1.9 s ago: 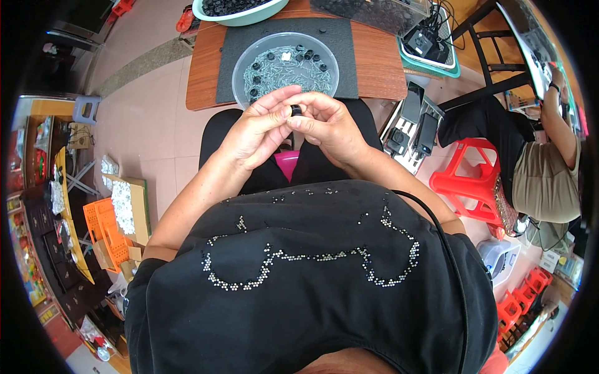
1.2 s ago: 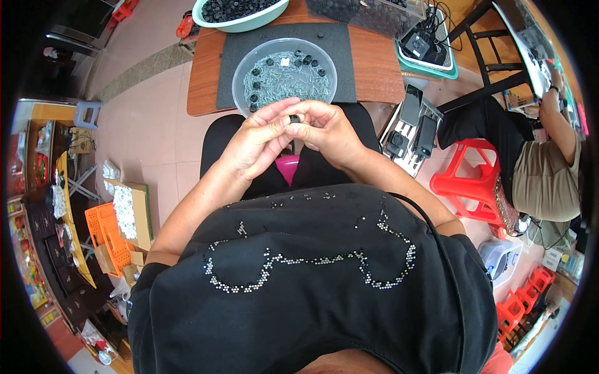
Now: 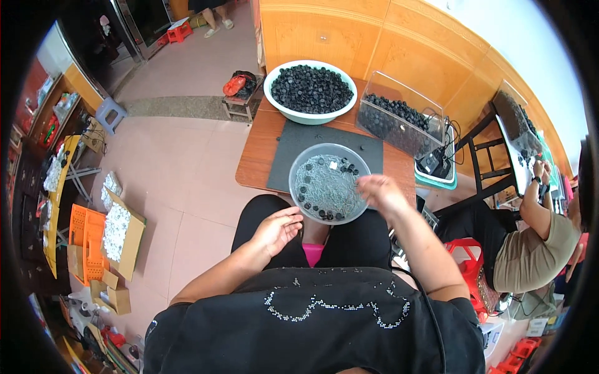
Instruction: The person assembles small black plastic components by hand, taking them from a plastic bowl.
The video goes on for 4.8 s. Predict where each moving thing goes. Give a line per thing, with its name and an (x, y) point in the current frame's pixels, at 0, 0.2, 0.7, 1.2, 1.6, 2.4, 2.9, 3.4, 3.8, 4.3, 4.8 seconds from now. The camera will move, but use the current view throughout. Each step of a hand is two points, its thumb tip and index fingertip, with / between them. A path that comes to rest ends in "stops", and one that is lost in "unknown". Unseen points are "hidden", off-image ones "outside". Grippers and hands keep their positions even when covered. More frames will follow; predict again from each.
small black plastic caster assembly: hidden hidden hidden hidden hidden hidden (331, 188) (317, 216) stops
left hand: (294, 214)/(301, 206) (297, 214)/(304, 207) (299, 213)/(306, 210) (299, 213)/(305, 209) (300, 214)/(306, 209) (299, 216)/(305, 211) (300, 211)/(305, 207) (310, 210)/(317, 208) (309, 209)/(314, 206) (311, 212)/(320, 211) (311, 213)/(319, 213)
right hand: (367, 180)/(363, 178) (406, 126)/(404, 125) (330, 201)/(327, 190) (348, 183)/(353, 184) (330, 192)/(331, 190) (321, 204)/(317, 200) (334, 192)/(337, 186) (317, 216)/(314, 209) (326, 206)/(325, 203) (319, 211)/(322, 210) (320, 215)/(324, 216)

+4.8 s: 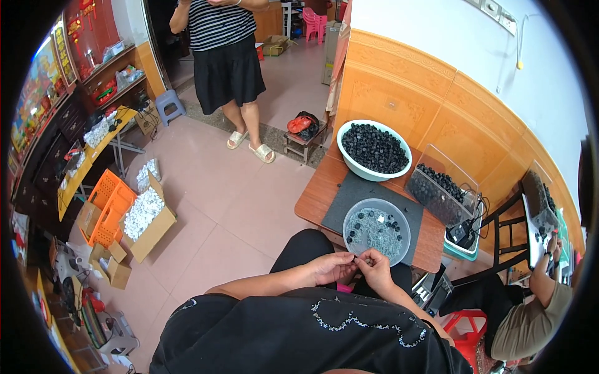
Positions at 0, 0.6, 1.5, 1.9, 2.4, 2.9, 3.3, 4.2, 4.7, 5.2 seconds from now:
right hand: (359, 257)/(362, 258) (370, 258)/(371, 258) (379, 255)/(379, 251) (376, 255)/(376, 252) (374, 254)/(375, 252) (361, 260)/(360, 257) (366, 253)/(364, 250) (364, 255)/(363, 253) stops

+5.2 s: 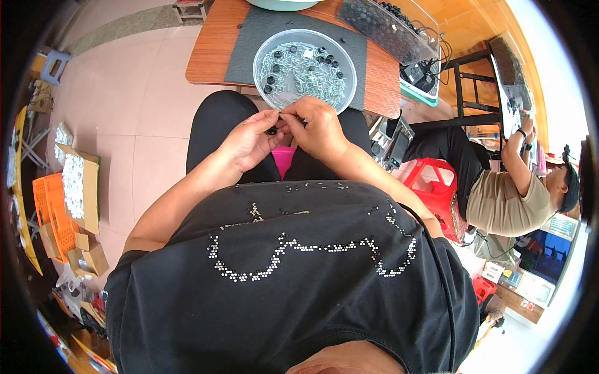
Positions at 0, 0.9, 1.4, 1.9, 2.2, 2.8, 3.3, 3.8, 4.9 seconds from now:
small black plastic caster assembly: (280, 114) (284, 114) (303, 110) (293, 113) (290, 115) (289, 115) (289, 113) (287, 116) (288, 123)
small black plastic wheel: (271, 131) (278, 131) (280, 113) (283, 113) hidden hidden hidden hidden hidden
left hand: (276, 109)/(285, 111) (279, 104)/(295, 111) (275, 109)/(289, 101) (279, 110)/(291, 101) (283, 111)/(293, 102) (280, 111)/(289, 105) (275, 108)/(286, 101) (277, 109)/(288, 102) (282, 112)/(297, 105)
right hand: (289, 114)/(290, 112) (287, 120)/(291, 112) (305, 112)/(310, 107) (293, 116)/(297, 107) (293, 118)/(297, 109) (296, 121)/(293, 108) (297, 117)/(297, 108) (293, 120)/(295, 110) (289, 129)/(288, 119)

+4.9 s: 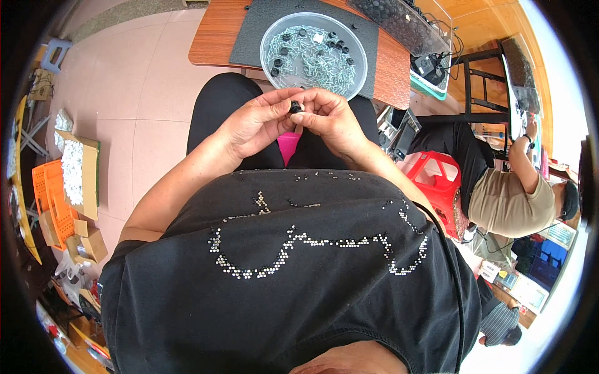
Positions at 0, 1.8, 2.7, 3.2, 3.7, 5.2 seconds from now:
small black plastic caster assembly: (296, 108) (321, 86) hidden hidden hidden hidden
left hand: (290, 96)/(306, 90) (281, 95)/(294, 89) (282, 97)/(292, 94) (284, 99)/(293, 98) (283, 97)/(290, 94) (285, 95)/(293, 90)
right hand: (297, 114)/(297, 103) (331, 81)/(328, 77) (310, 74)/(315, 70) (325, 71)/(322, 67) (317, 62)/(318, 61) (300, 100)/(298, 95)

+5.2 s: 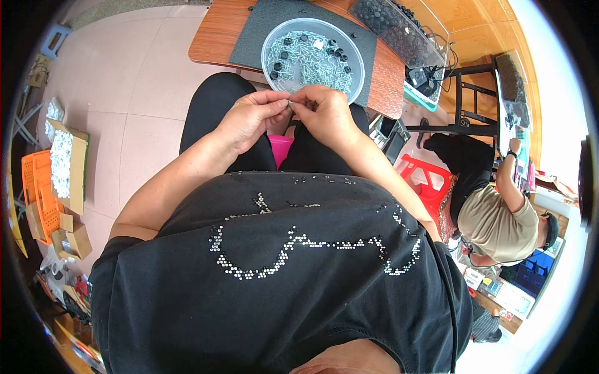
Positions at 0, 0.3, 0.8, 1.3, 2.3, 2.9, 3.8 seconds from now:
small black plastic caster assembly: (289, 102) (291, 109) (298, 106) (305, 103) hidden hidden (288, 98)
left hand: (285, 98)/(292, 94) (288, 101)/(295, 99) (291, 122)/(301, 120) (286, 115)/(297, 107) (285, 105)/(294, 103) (283, 99)/(291, 96) (281, 92)/(290, 89)
right hand: (298, 103)/(297, 98) (299, 111)/(300, 110) (295, 126)/(296, 119) (309, 107)/(312, 99) (315, 83)/(317, 81) (303, 86)/(303, 79) (300, 108)/(303, 99)

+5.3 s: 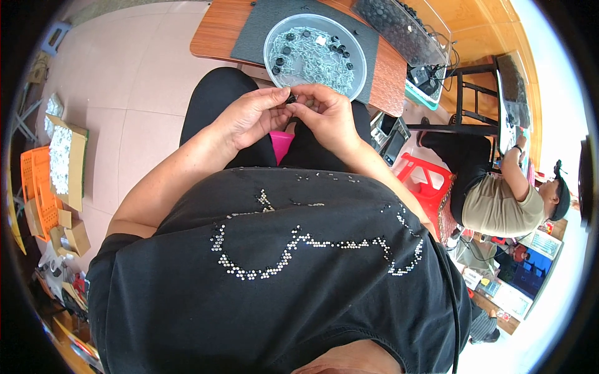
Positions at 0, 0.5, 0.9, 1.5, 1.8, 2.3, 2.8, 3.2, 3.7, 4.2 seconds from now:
small black plastic component: hidden hidden hidden hidden hidden hidden (301, 92) (286, 91) (285, 94) hidden
left hand: (286, 85)/(297, 93) (284, 86)/(296, 100) (286, 86)/(297, 106) (286, 88)/(300, 104) (282, 93)/(296, 100) (275, 98)/(284, 99) (281, 102)/(289, 103) (280, 93)/(291, 97) (282, 91)/(289, 92) (289, 97)/(293, 99)
right hand: (293, 105)/(294, 90) (290, 108)/(289, 97) (290, 111)/(293, 104) (303, 99)/(302, 94) (406, 14)/(402, 14) (305, 87)/(306, 86) (306, 93)/(304, 86) (293, 92)/(292, 83) (290, 101)/(286, 92) (296, 98)/(293, 95)

